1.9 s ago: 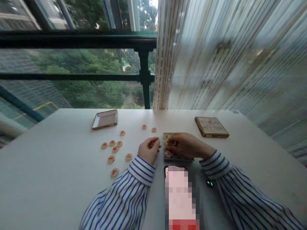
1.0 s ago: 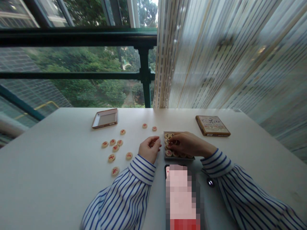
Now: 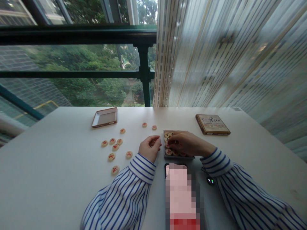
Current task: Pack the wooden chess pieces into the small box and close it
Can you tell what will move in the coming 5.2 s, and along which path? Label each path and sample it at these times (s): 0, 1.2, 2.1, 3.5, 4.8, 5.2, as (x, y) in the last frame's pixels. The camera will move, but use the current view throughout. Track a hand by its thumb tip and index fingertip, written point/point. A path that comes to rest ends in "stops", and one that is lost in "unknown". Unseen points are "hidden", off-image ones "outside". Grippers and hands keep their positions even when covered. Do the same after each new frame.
left hand: (162, 139)/(160, 137) (161, 139)/(160, 138) (163, 141)/(164, 140) (129, 153)/(131, 148) (130, 157)/(133, 149) (131, 154)/(133, 148)
right hand: (170, 146)/(170, 147) (172, 142)/(172, 143) (177, 132)/(176, 134) (157, 149)/(153, 145) (152, 161)/(148, 153) (150, 160)/(148, 154)

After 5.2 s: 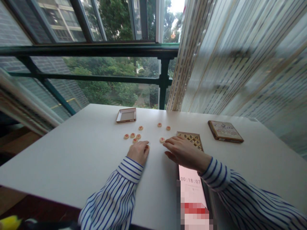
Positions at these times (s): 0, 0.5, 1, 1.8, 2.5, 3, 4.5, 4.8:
round wooden chess piece with red character: (147, 145) (152, 145) (166, 141) (180, 138) (184, 141) stops
left hand: (148, 148)/(150, 143) (153, 146)/(154, 139) (166, 145)/(167, 135) (181, 141)/(180, 132) (184, 145)/(183, 136) (183, 142)/(182, 139) stops
right hand: (166, 153)/(164, 148) (170, 151)/(167, 147) (183, 146)/(178, 141) (191, 138)/(190, 139) (188, 141)/(183, 141) (188, 141)/(183, 140) (187, 142)/(183, 138) (186, 143)/(183, 139)

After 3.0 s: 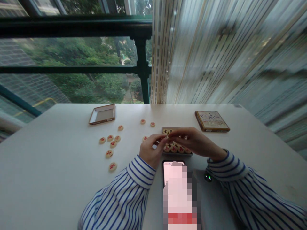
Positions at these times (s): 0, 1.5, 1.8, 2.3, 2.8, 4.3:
round wooden chess piece with red character: (167, 139) (166, 138) (167, 138) (174, 137) (174, 140) (173, 141)
left hand: (166, 140)/(166, 137) (164, 138)/(164, 135) (165, 138)/(165, 136) (159, 136)/(158, 134) (160, 138)/(158, 135) (161, 139)/(159, 136)
right hand: (172, 139)/(166, 139) (169, 141)/(165, 137) (169, 143)/(166, 138) (175, 139)/(173, 137) (175, 141)/(173, 140) (174, 142)/(173, 142)

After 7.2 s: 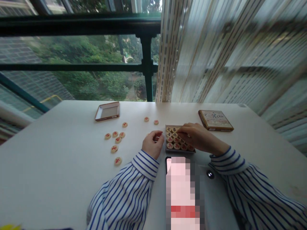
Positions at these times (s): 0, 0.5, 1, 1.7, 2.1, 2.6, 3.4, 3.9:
round wooden chess piece with red character: (122, 135) (122, 135) hidden hidden (121, 132) (121, 132) (122, 128) (130, 129)
left hand: (164, 135)/(162, 133) (156, 131)/(155, 128) (126, 122)/(125, 120) (124, 133)/(124, 128) (123, 134)/(125, 130) (123, 134)/(125, 129) (125, 129)/(123, 122) (133, 130)/(131, 122)
right hand: (179, 134)/(178, 135) (180, 129)/(177, 130) (163, 126)/(162, 127) (137, 127)/(137, 129) (136, 130)/(136, 130) (137, 130)/(137, 130) (142, 129)/(142, 130) (152, 130)/(151, 130)

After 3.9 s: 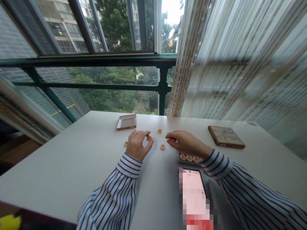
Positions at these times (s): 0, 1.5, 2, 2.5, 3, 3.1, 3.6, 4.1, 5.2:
round wooden chess piece with red character: (150, 139) (180, 142) (183, 145) (185, 146) (185, 145) (185, 145) (185, 145) (185, 146) (196, 147)
left hand: (151, 139)/(150, 133) (181, 144)/(183, 136) (185, 148)/(185, 139) (187, 150)/(187, 142) (185, 145)/(184, 144) (186, 145)/(184, 145) (187, 146)/(185, 145) (185, 145)/(183, 145) (178, 147)/(177, 144)
right hand: (168, 141)/(167, 141) (191, 143)/(187, 144) (190, 145)/(188, 146) (188, 147)/(184, 147) (189, 146)/(185, 145) (189, 146)/(185, 146) (188, 147)/(187, 147) (188, 150)/(184, 146) (197, 149)/(196, 149)

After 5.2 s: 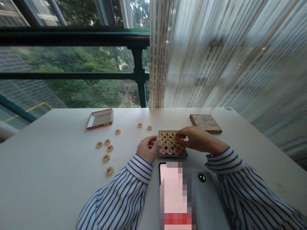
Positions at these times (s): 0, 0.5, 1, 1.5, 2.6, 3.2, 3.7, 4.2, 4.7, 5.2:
round wooden chess piece with red character: (177, 138) (176, 142) (176, 143) stops
right hand: (177, 140)/(177, 140) (176, 143)/(177, 145) (177, 144)/(176, 144) (177, 145)/(174, 146) (177, 146)/(175, 147) (180, 139)/(180, 140) (181, 135)/(180, 132) (181, 135)/(180, 133) stops

